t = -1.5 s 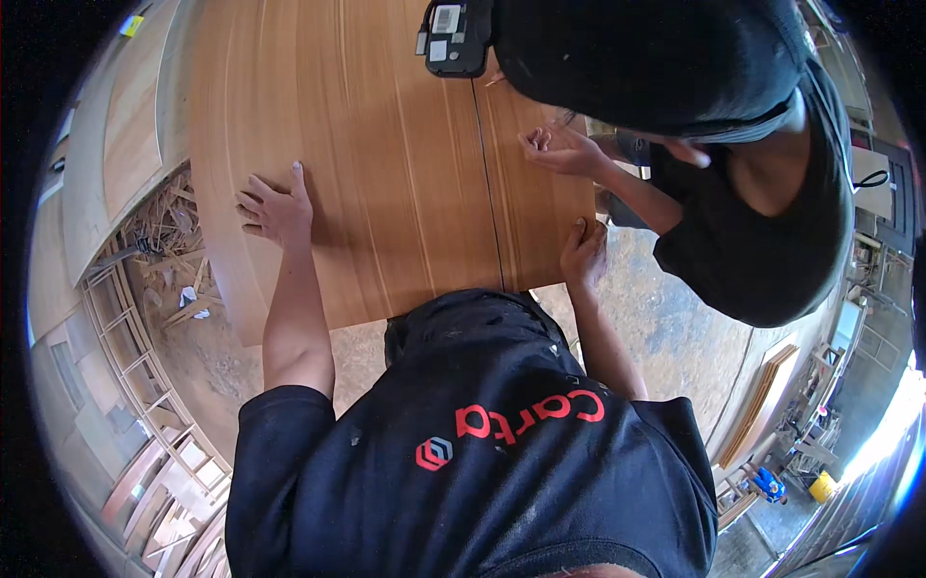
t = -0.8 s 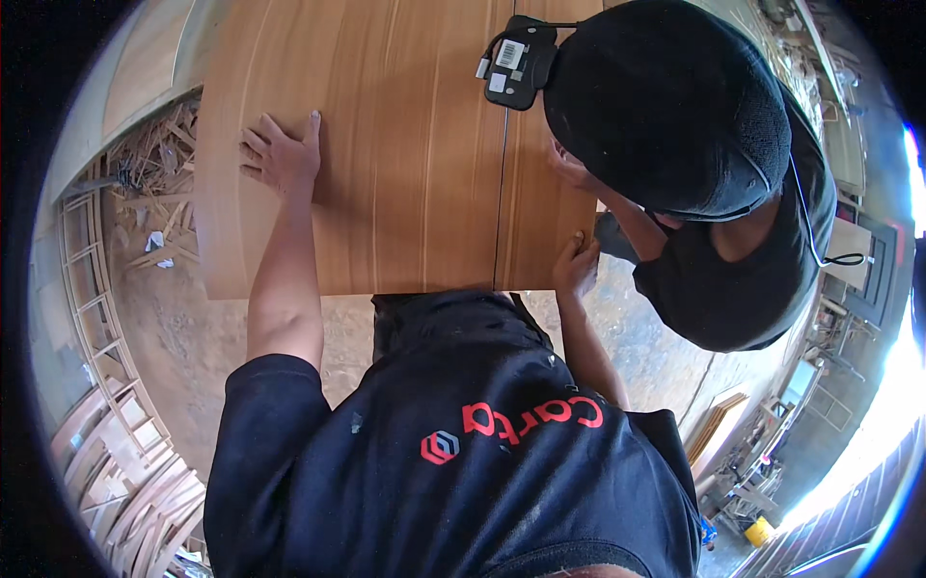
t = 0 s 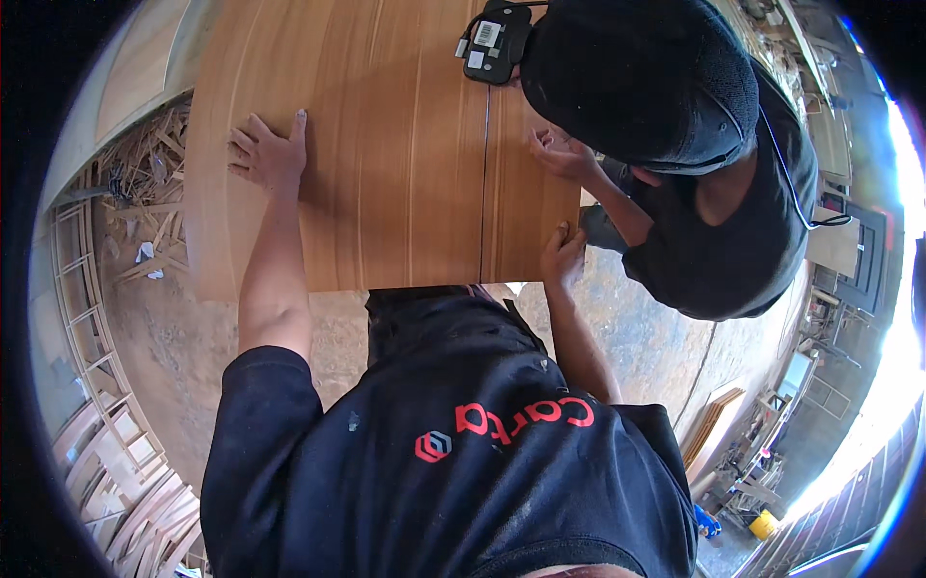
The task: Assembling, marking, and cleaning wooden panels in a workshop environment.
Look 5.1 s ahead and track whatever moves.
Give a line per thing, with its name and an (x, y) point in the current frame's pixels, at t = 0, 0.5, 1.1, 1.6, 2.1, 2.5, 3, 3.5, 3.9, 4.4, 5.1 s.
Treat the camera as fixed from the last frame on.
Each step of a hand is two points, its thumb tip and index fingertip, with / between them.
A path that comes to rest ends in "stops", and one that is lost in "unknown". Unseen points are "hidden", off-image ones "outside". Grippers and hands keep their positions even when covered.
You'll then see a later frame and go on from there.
right hand: (562, 227)/(572, 230) (563, 225)/(573, 231) (562, 226)/(573, 230) (562, 227)/(574, 231) (561, 228)/(570, 229) (495, 194)/(502, 201) (493, 160)/(500, 173) (491, 153)/(500, 166) (487, 199)/(494, 210) (483, 260)/(489, 271) (481, 283)/(489, 291)

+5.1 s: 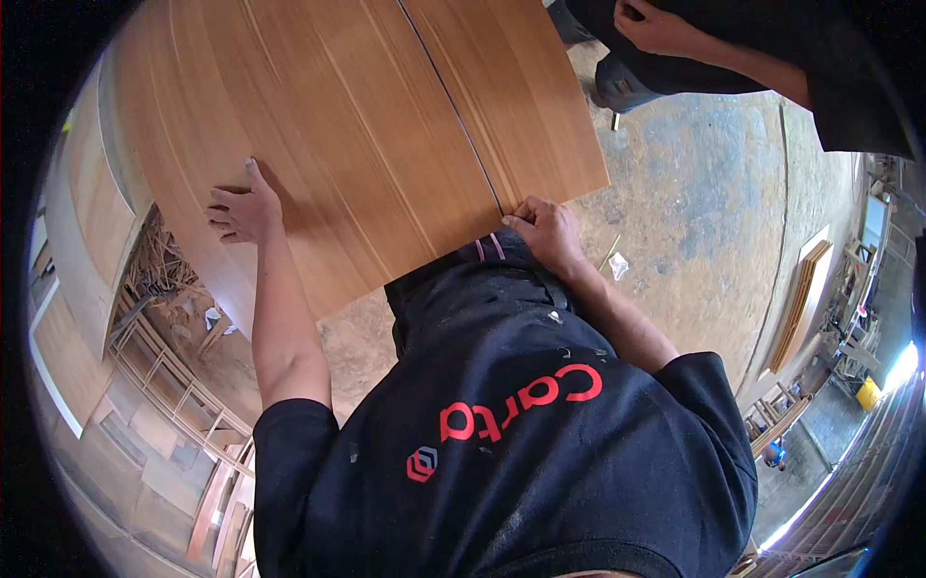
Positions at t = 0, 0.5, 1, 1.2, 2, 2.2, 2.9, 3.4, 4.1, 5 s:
right hand: (513, 220)/(525, 224) (508, 214)/(524, 219) (503, 191)/(519, 201) (495, 183)/(513, 191) (503, 205)/(511, 200) (488, 160)/(497, 158) (452, 86)/(462, 86) (425, 31)/(436, 30) (490, 160)/(488, 161) (549, 232)/(552, 234)

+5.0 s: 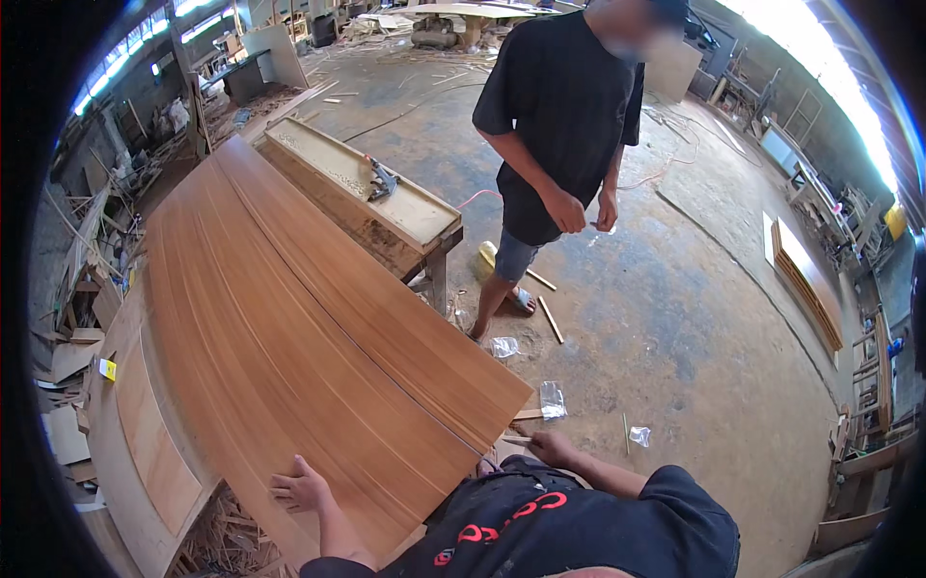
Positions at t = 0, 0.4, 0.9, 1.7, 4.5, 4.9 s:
dark-framed eyeglasses: hidden hidden hidden hidden (901, 369) (900, 349)
left hand: (294, 458)/(272, 479) (295, 454)/(271, 478) (302, 454)/(277, 473) (531, 469)/(513, 464) (894, 319)/(898, 317) (893, 327)/(895, 328)
right hand: (531, 448)/(535, 448) (583, 505)/(590, 508) (572, 544)/(575, 545) (617, 568)/(614, 570) (760, 474)/(757, 479) (781, 444)/(777, 448)

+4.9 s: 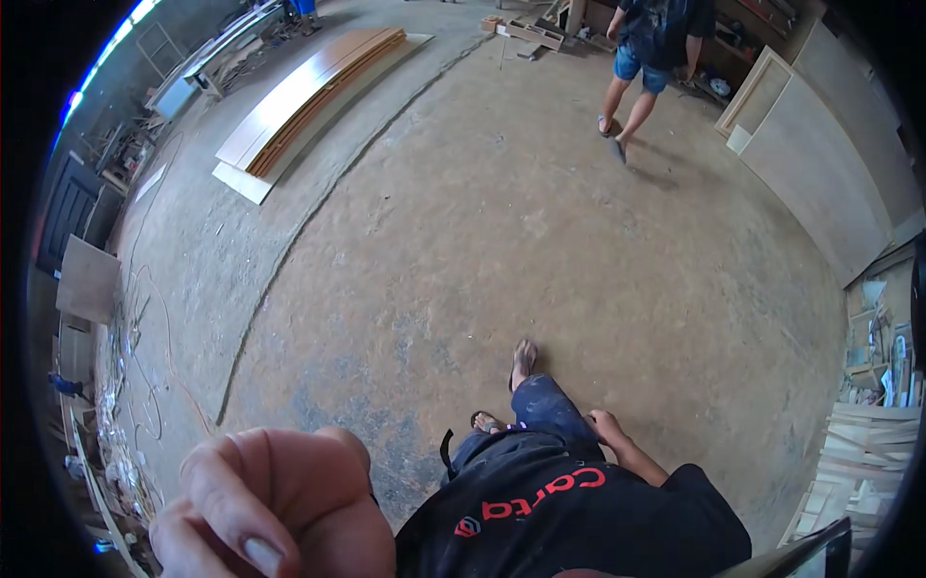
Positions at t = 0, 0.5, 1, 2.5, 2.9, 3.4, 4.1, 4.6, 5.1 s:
dark-framed eyeglasses: (803, 553) (486, 124) (424, 122) (452, 12) outside outside (427, 30) outside (420, 3)
left hand: outside (479, 116)/(483, 106) (424, 113)/(432, 111) outside outside outside (429, 28)/(430, 32) outside (424, 1)/(422, 4)
right hand: (586, 421)/(589, 422) (582, 298)/(586, 302) (559, 259)/(566, 263) (517, 75)/(521, 79) (481, 55)/(484, 58) (511, 48)/(514, 50) (498, 7)/(499, 9) outside/(483, 1) outside

